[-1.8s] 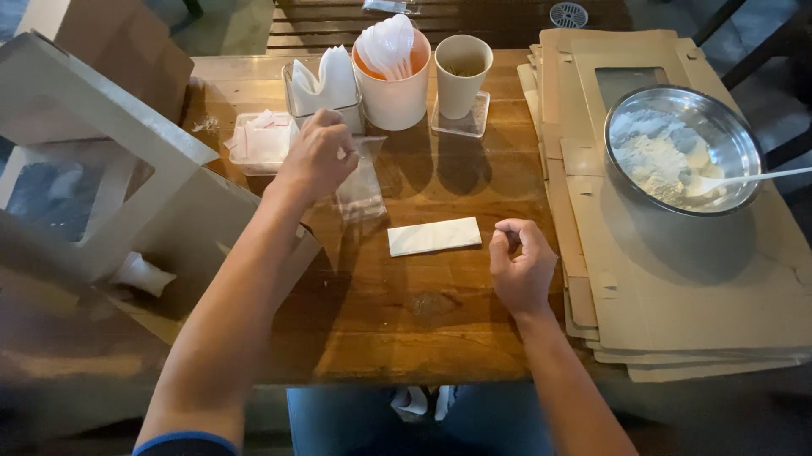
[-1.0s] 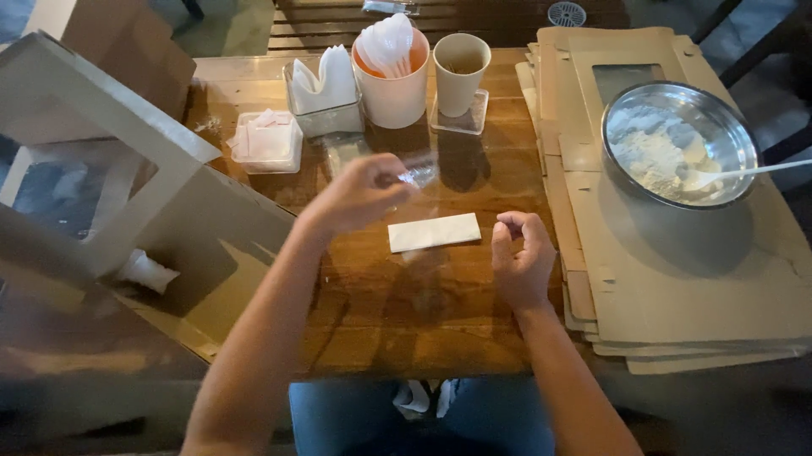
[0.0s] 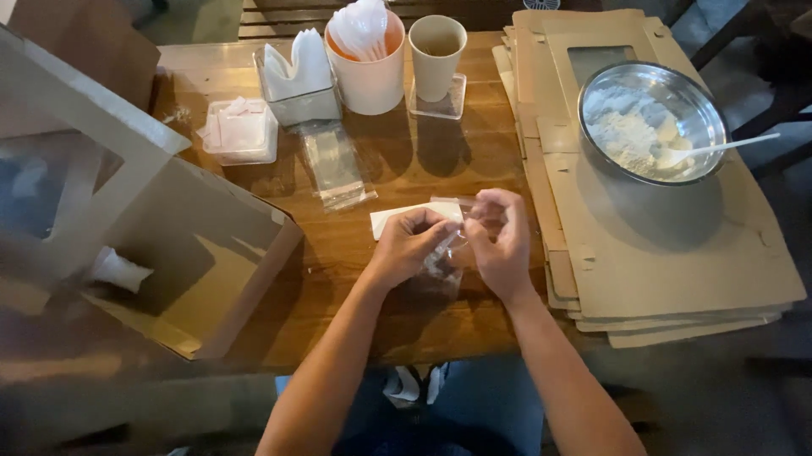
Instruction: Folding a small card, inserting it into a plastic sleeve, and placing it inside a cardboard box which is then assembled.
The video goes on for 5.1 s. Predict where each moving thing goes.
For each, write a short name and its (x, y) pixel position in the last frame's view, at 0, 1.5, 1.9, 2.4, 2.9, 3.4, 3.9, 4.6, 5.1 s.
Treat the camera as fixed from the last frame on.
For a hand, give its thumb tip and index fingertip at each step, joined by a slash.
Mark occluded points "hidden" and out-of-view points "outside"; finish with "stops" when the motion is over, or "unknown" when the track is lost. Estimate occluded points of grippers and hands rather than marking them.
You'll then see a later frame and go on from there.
clear plastic sleeve: (440, 257) (449, 259) (442, 265) (429, 280) (426, 279) (426, 275) (435, 213) (472, 205) (367, 189)
left hand: (453, 224)/(452, 225) (461, 238)/(458, 234) (457, 238)/(455, 235) (452, 238)/(454, 237) (450, 236)/(455, 235) (454, 240)/(457, 240) (406, 205)/(399, 192) (371, 185)/(362, 171) (402, 204)/(410, 172)
right hand: (470, 220)/(482, 198) (457, 225)/(456, 227) (447, 240)/(456, 238) (446, 235)/(459, 238) (449, 237)/(460, 247) (458, 236)/(468, 254) (483, 212)/(487, 232) (478, 215)/(480, 228) (427, 226)/(424, 226)

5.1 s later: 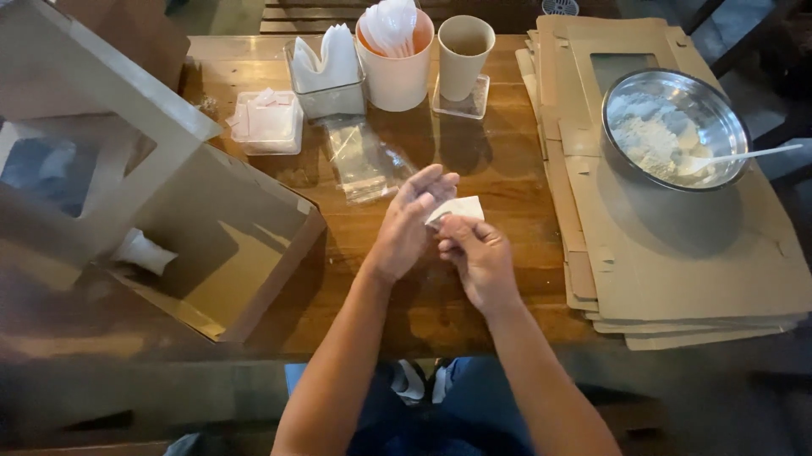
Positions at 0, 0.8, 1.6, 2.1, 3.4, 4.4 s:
clear plastic sleeve: (392, 180) (380, 189) (371, 194) stops
folded white napkin: (447, 212) (447, 212) (447, 212) (435, 214) (470, 243) (418, 219)
left hand: (429, 195)/(437, 165) (408, 187)/(410, 167) (392, 179)/(395, 169) (362, 175)/(372, 166) (367, 172)/(372, 164) (385, 173)/(388, 165)
right hand: (450, 219)/(447, 219) (442, 234)/(433, 231) (434, 245)/(424, 227) (458, 219)/(454, 197) (487, 247)/(487, 255) (430, 224)/(435, 218)

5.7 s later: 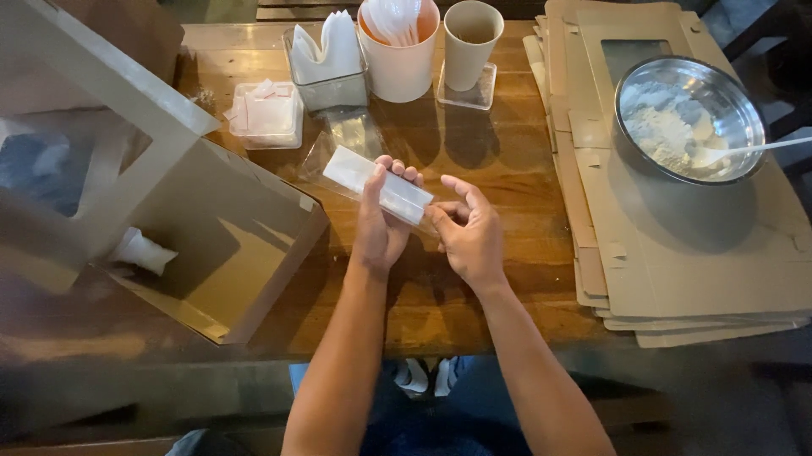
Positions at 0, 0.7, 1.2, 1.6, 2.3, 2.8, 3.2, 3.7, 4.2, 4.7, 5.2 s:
clear plastic sleeve: (373, 182) (374, 182) (388, 178) (430, 195) (478, 234) (450, 187) (453, 182) (453, 185) (461, 184) (454, 200) (454, 203)
folded white napkin: (378, 185) (377, 184) (382, 173) (420, 192) (471, 245) (448, 206) (450, 202) (452, 202) (457, 204) (449, 218) (446, 220)
white plastic spoon: hidden hidden hidden hidden hidden hidden hidden outside (576, 87) (549, 103) (552, 115)
left hand: (378, 166)/(386, 161) (381, 169)/(394, 160) (407, 176)/(419, 167) (390, 184)/(445, 167) (492, 229)/(511, 222) (464, 176)/(477, 167) (462, 166)/(481, 168) (466, 170)/(482, 178) (460, 192)/(488, 159) (462, 200)/(492, 180) (462, 202)/(492, 183)
right hand: (426, 209)/(442, 178) (419, 210)/(428, 202) (424, 198)/(434, 210) (474, 193)/(483, 187) (491, 182)/(486, 173) (494, 54)/(490, 44) (402, 16)/(399, 26) outside (598, 35)/(589, 50) (589, 92)/(606, 83) (597, 95)/(606, 83)

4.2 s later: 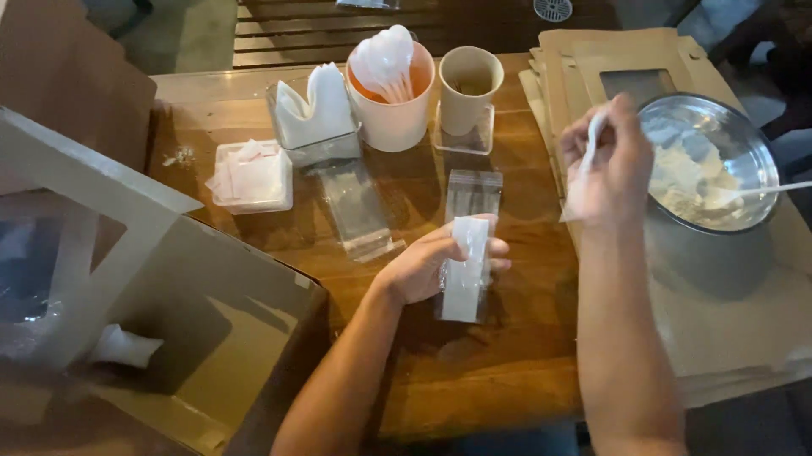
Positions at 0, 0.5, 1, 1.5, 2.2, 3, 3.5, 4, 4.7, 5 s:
clear plastic sleeve: (467, 247) (460, 263) (461, 267) (460, 269) (459, 268) (450, 268) (451, 263) (445, 272) (453, 245) (453, 249)
folded white napkin: (464, 269) (456, 283) (453, 286) (450, 289) (449, 289) (443, 288) (444, 284) (440, 288) (450, 267) (452, 271)
white plastic spoon: (589, 152) (558, 161) (561, 173) (528, 191) (512, 203) (464, 245) (458, 242) (457, 256) (452, 235) (451, 239)
left hand: (467, 259)/(494, 217) (470, 266)/(498, 237) (470, 269)/(499, 240) (461, 249)/(499, 241) (459, 248)/(499, 242) (453, 238)/(488, 239) (452, 233)/(484, 232) (453, 233)/(487, 229) (444, 215)/(464, 198) (464, 229)/(477, 213)
right hand: (612, 100)/(602, 114) (600, 151)/(618, 143) (609, 153)/(618, 141) (571, 157)/(574, 145) (552, 161)/(554, 151) (483, 204)/(479, 198) (489, 193)/(479, 184) (486, 198)/(483, 161) (463, 200)/(469, 193) (471, 192)/(473, 193)

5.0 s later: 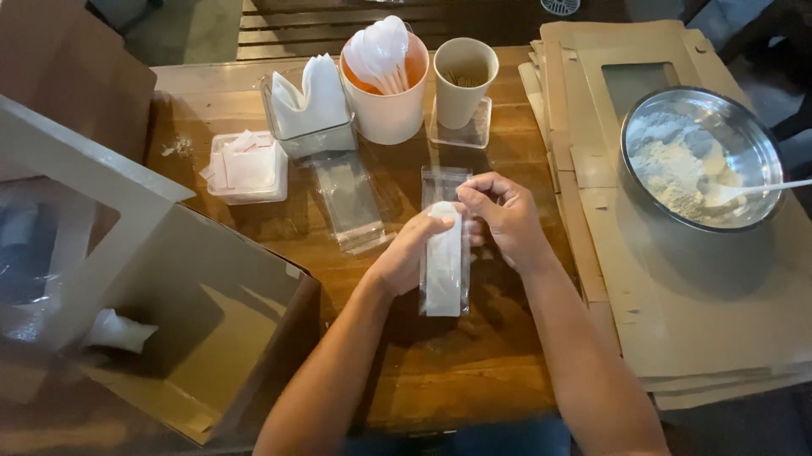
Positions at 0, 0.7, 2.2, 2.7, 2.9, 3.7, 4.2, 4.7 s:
wooden toothpick: hidden hidden hidden hidden hidden (469, 58) (474, 220) (469, 209)
right hand: (463, 184)/(465, 186) (455, 61)/(475, 88) (440, 52)/(465, 100) (479, 84)/(469, 101) (477, 90)/(467, 104) (483, 42)/(467, 41) (487, 222)/(478, 205) (475, 214)/(477, 196)

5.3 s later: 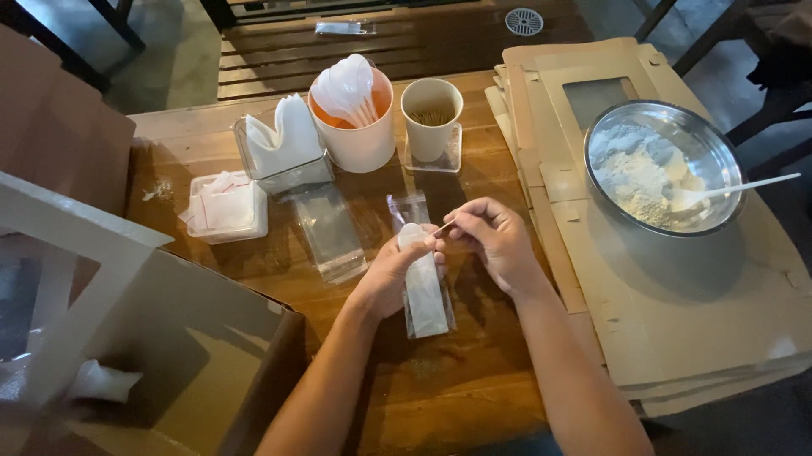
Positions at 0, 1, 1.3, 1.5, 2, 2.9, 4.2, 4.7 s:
clear plastic sleeve: (420, 266) (429, 289) (432, 293) (431, 291) (427, 293) stops
folded white napkin: (424, 286) (423, 312) stops
white plastic spoon: (416, 252) (432, 278) (435, 282) (435, 281) stops
wooden toothpick: (444, 228) (477, 210) (463, 224) (454, 233) (444, 250) (444, 258) (445, 263) (438, 265)
left hand: (436, 241)/(440, 229) (442, 277)/(466, 248) (433, 281)/(469, 250) (431, 279)/(468, 249) (430, 272)/(464, 246) (434, 266)/(463, 243) (436, 255)/(462, 237) (435, 259)/(461, 236)
right hand: (456, 213)/(453, 211) (496, 191)/(498, 189) (471, 204)/(476, 195) (457, 215)/(463, 206) (449, 226)/(454, 221) (449, 233)/(449, 227) (450, 236)/(442, 219) (446, 232)/(443, 211)

